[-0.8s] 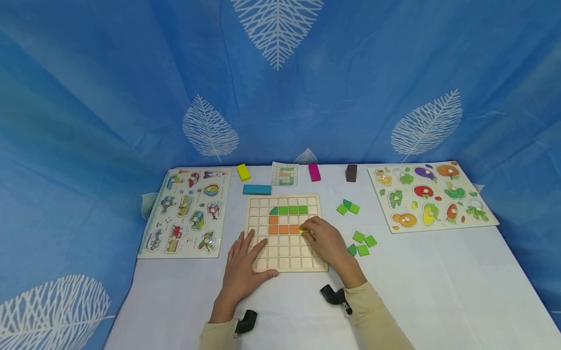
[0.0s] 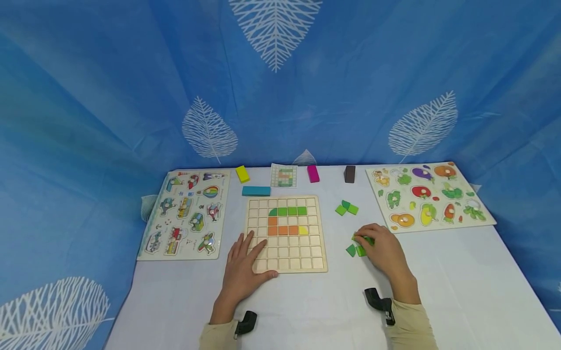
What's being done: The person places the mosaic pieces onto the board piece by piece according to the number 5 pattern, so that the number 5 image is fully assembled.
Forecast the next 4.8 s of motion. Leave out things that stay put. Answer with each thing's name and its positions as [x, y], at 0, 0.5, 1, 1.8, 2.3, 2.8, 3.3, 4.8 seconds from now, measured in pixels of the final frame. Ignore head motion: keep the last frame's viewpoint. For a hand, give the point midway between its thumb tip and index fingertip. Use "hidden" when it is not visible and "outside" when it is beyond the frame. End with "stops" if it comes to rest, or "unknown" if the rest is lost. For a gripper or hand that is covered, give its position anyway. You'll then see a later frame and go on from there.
light green square tile: [357, 238] [351, 230] [341, 229] [305, 239] stops
light green square tile: [370, 241] [370, 241] [370, 241] [370, 241] [370, 241] [370, 241] hidden [350, 239]
right hand: [357, 238] [354, 233] [343, 233] [306, 246] [304, 246] [307, 246] [347, 246] [354, 245]

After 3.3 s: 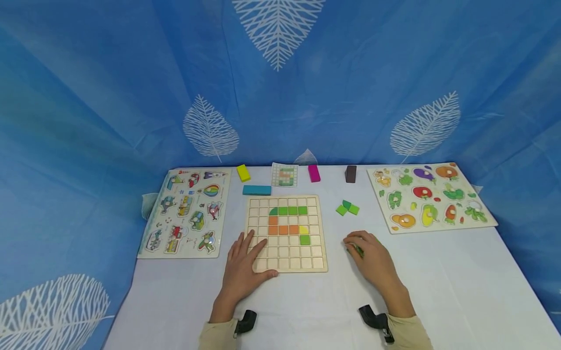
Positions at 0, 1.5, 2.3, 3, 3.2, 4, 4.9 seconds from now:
light green square tile: hidden [351, 239] [305, 250] stops
right hand: [348, 246] [354, 246] [307, 257] [307, 258] [308, 258] [356, 255] [348, 253]

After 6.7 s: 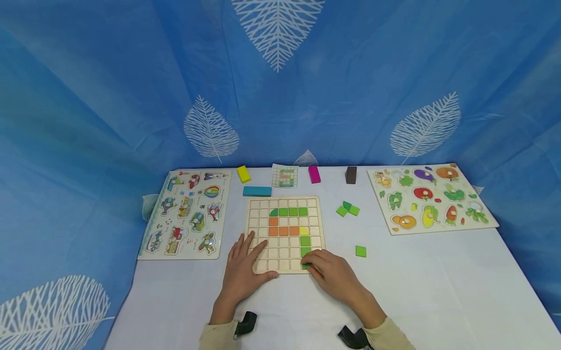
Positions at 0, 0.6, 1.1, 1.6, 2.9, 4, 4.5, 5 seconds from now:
light green square tile: [361, 251] [361, 251] [361, 250] [361, 250] [296, 264] stops
right hand: [306, 267] [308, 267] [345, 253] [363, 252] [295, 270] [301, 268] [340, 239] [358, 214]

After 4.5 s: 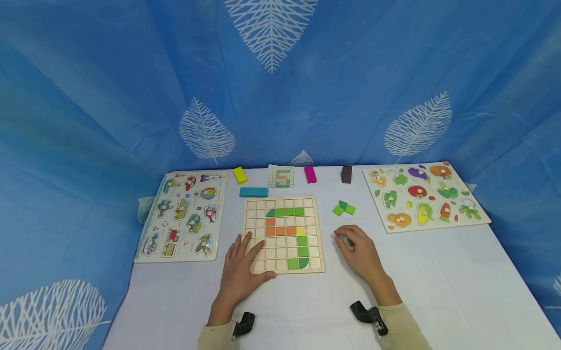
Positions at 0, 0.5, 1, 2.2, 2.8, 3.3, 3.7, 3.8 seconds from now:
light green square tile: [350, 209] [350, 209] [350, 209] [296, 249] [280, 264] stops
right hand: [336, 238] [354, 213] [355, 210] [297, 255] [282, 271] [284, 268] [334, 217] [343, 210]

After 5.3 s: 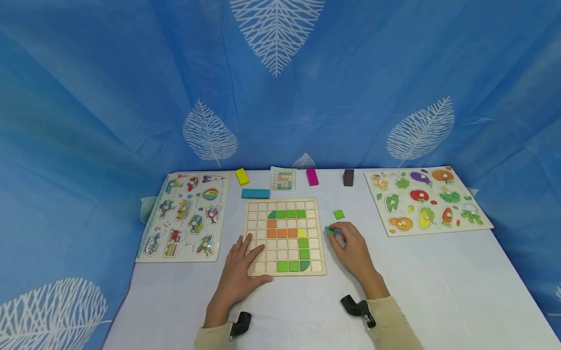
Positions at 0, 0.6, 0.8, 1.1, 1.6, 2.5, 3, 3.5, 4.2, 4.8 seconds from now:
dark green quarter-circle tile: [330, 230] [272, 268] stops
light green square tile: [338, 215] [338, 215] [338, 215] [338, 215] [338, 215] [338, 215] [340, 214] [296, 240] [271, 256] [271, 255]
right hand: [330, 234] [272, 273] [271, 273] [270, 272] [272, 272] [343, 222] [344, 215] [299, 244] [272, 262] [270, 264]

